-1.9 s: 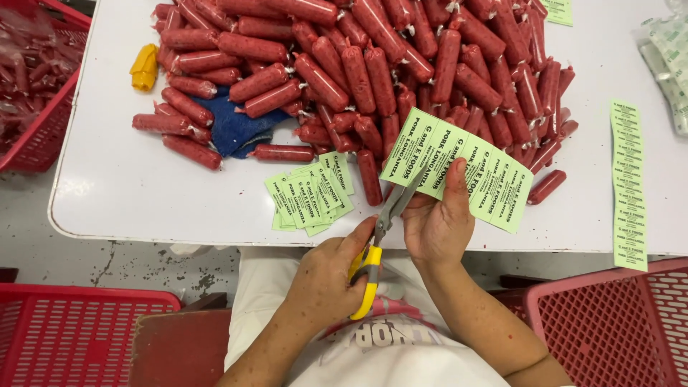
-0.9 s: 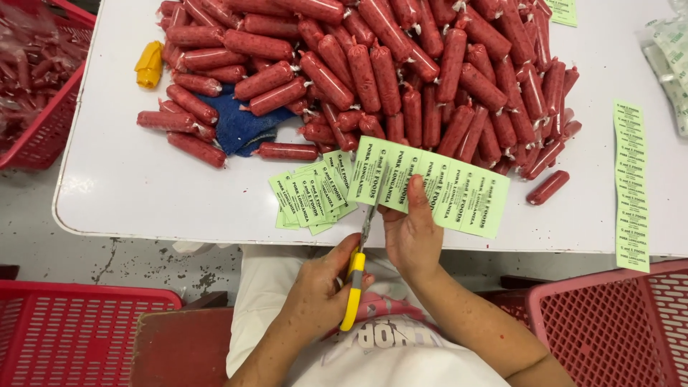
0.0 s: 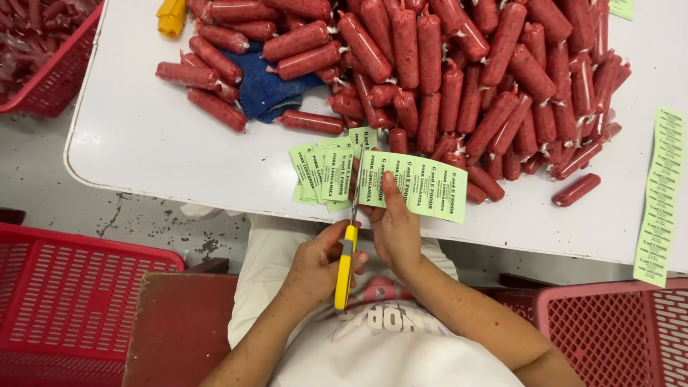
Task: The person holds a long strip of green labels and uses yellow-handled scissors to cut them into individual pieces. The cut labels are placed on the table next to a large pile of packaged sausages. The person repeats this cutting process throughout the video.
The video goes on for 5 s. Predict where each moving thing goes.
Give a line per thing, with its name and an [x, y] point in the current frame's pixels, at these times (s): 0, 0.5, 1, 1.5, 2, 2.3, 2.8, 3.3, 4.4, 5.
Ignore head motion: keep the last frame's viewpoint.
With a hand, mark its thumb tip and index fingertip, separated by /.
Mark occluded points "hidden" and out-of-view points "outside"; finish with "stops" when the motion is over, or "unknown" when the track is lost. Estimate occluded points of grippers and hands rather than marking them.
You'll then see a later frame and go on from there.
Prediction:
yellow-handled scissors: [351, 228] [372, 171] [366, 191] [387, 224] [391, 221] [391, 220] [382, 224] [370, 233] [345, 220] [334, 163]
short green label strip: [412, 186] [441, 201] [479, 162] [492, 155] [489, 157] [488, 157] [476, 158] [437, 175] [442, 180] [410, 188]
left hand: [366, 260]/[359, 226] [385, 214]/[366, 159] [371, 229]/[358, 177] [368, 262]/[384, 204] [378, 253]/[389, 201] [381, 251]/[389, 199] [374, 256]/[388, 213] [377, 264]/[374, 222] [365, 265]/[355, 214] [364, 203]/[339, 150]
right hand: [393, 173]/[373, 157] [424, 197]/[403, 161] [478, 157]/[453, 136] [500, 152]/[482, 126] [495, 154]/[474, 132] [492, 153]/[482, 129] [476, 152]/[471, 129] [437, 167]/[424, 140] [428, 170]/[403, 148] [431, 195]/[426, 165]

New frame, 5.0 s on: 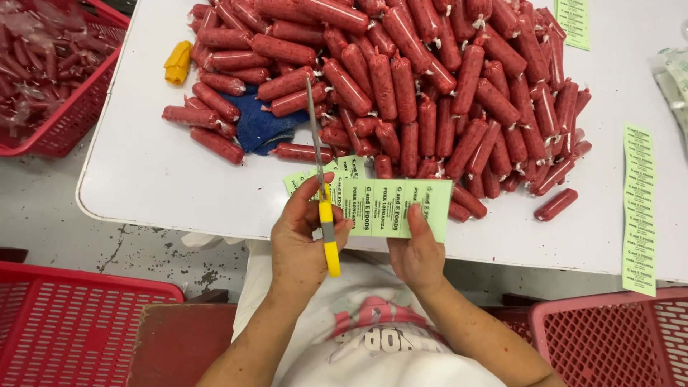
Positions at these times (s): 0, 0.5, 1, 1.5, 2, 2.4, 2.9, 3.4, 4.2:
yellow-handled scissors: [323, 188] [375, 259] [380, 242] [379, 242] [371, 245] [361, 249] [347, 247] [336, 243] [332, 229]
short green label strip: [396, 209] [461, 157] [446, 172] [444, 172] [428, 179] [405, 189] [377, 199] [418, 197] [419, 168]
left hand: [352, 224]/[327, 176] [356, 295]/[371, 241] [369, 273]/[375, 222] [366, 275]/[374, 221] [380, 276]/[373, 225] [371, 279]/[364, 239] [360, 276]/[354, 241] [360, 285]/[341, 233] [350, 258]/[331, 215]
right hand: [416, 215]/[411, 188] [483, 166]/[472, 143] [465, 178]/[452, 157] [464, 178]/[453, 156] [445, 184]/[432, 162] [421, 189]/[407, 168] [387, 198]/[372, 183] [424, 194]/[396, 170] [456, 180]/[431, 163]

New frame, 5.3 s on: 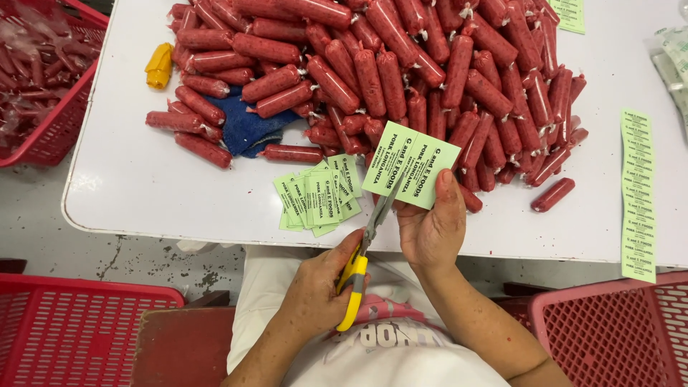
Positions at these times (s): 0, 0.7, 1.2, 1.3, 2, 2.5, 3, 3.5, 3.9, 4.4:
yellow-handled scissors: [363, 247] [354, 252] [347, 250] [347, 249] [335, 244] [338, 244] [319, 257] [271, 230] [263, 185] [255, 187]
short green label strip: [412, 164] [390, 176] [374, 184] [371, 185] [352, 199] [350, 199] [366, 187] [328, 192] stops
left hand: [365, 279]/[362, 232] [364, 283]/[355, 238] [358, 281]/[351, 240] [357, 282]/[351, 243] [350, 279]/[346, 250] [353, 275]/[348, 249] [332, 293]/[329, 256] [286, 264]/[260, 226] [270, 220]/[241, 188] [280, 220]/[242, 187]
right hand: [447, 174]/[424, 159] [425, 182]/[404, 166] [407, 187]/[385, 180] [403, 187]/[381, 180] [368, 190]/[353, 187] [368, 193]/[354, 190] [388, 185]/[377, 201] [337, 198]/[350, 156] [338, 219]/[334, 188] [337, 212]/[329, 188]

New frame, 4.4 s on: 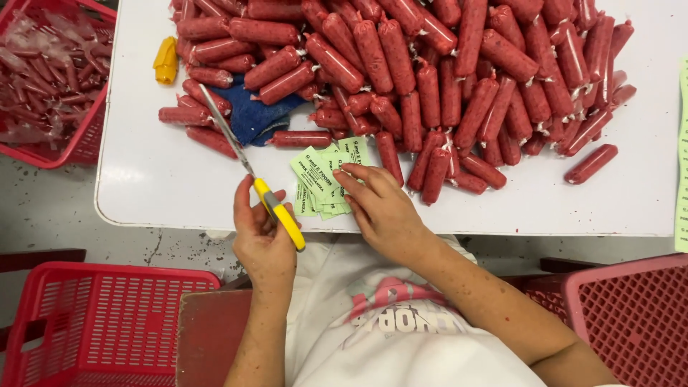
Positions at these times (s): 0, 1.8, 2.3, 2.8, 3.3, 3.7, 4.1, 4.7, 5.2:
yellow-handled scissors: [254, 176] hidden [229, 196] [141, 168] [153, 173] stops
long green label strip: [683, 183] [683, 183] outside [638, 163] [594, 191] [563, 225] [637, 211] [562, 172] [531, 167]
right hand: [346, 195]/[335, 171] [687, 179]/outside outside [654, 221]/[654, 221] [564, 224]/[575, 195] [636, 214]/[623, 170] outside [501, 232]/[518, 145] [423, 235]/[447, 136]

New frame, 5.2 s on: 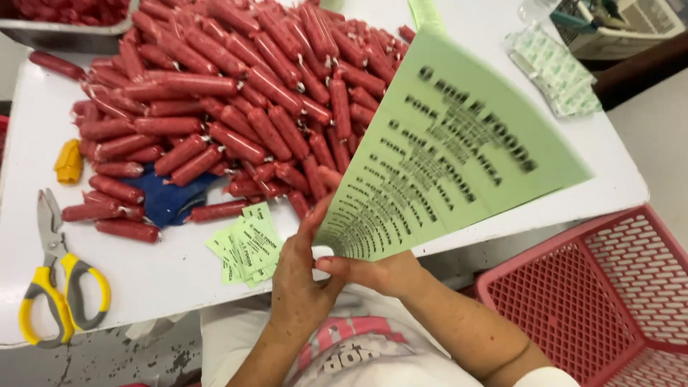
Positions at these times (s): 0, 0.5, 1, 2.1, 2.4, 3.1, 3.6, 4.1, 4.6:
yellow-handled scissors: [58, 269] [58, 269] [58, 269] [164, 356] [283, 334] [294, 297] [295, 296] [294, 302] [294, 302]
long green label strip: [396, 193] [467, 204] [371, 218] [348, 211] [342, 205] [345, 221] [342, 221] [338, 226] [339, 229]
left hand: [343, 261]/[318, 212] [347, 253]/[334, 229] [252, 257]/[235, 244] outside/[173, 346] [296, 371]/[279, 322] [302, 335]/[284, 284] [302, 339]/[286, 287] [307, 335]/[288, 291] [309, 333]/[291, 293]
right hand: [320, 259]/[325, 182] [420, 220]/[423, 181] [360, 215]/[343, 202] [329, 207]/[307, 198] [326, 202]/[303, 190] [326, 215]/[314, 213] [324, 216]/[310, 211] [321, 224]/[303, 217] [320, 228]/[302, 220]

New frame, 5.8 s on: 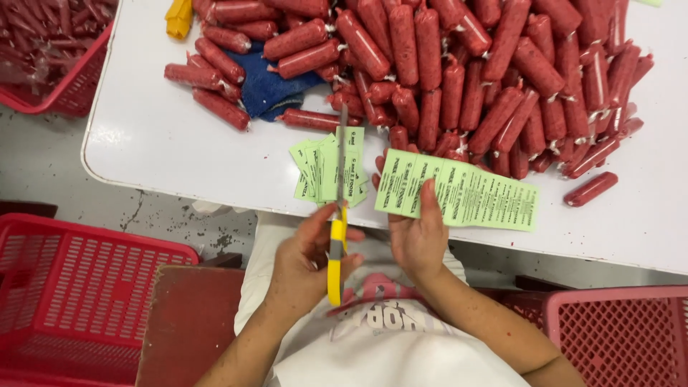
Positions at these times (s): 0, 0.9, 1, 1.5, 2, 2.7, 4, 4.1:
yellow-handled scissors: [340, 215] [368, 257] [364, 259] [381, 229] [380, 231] [369, 234] [351, 231] [349, 232]
long green label strip: [457, 191] [482, 143] [482, 141] [461, 154] [463, 153] [444, 173] [436, 188] [443, 189]
left hand: [364, 263]/[341, 208] [356, 287]/[370, 234] [355, 294]/[368, 239] [364, 269]/[378, 211] [367, 270]/[378, 219] [378, 271]/[374, 219] [363, 265]/[359, 229] [363, 269]/[354, 223]
right hand: [430, 177]/[408, 149] [498, 146]/[475, 115] [501, 144]/[486, 108] [485, 158]/[470, 127] [480, 159]/[468, 133] [445, 167]/[429, 143] [401, 174]/[383, 160] [416, 176]/[395, 157]

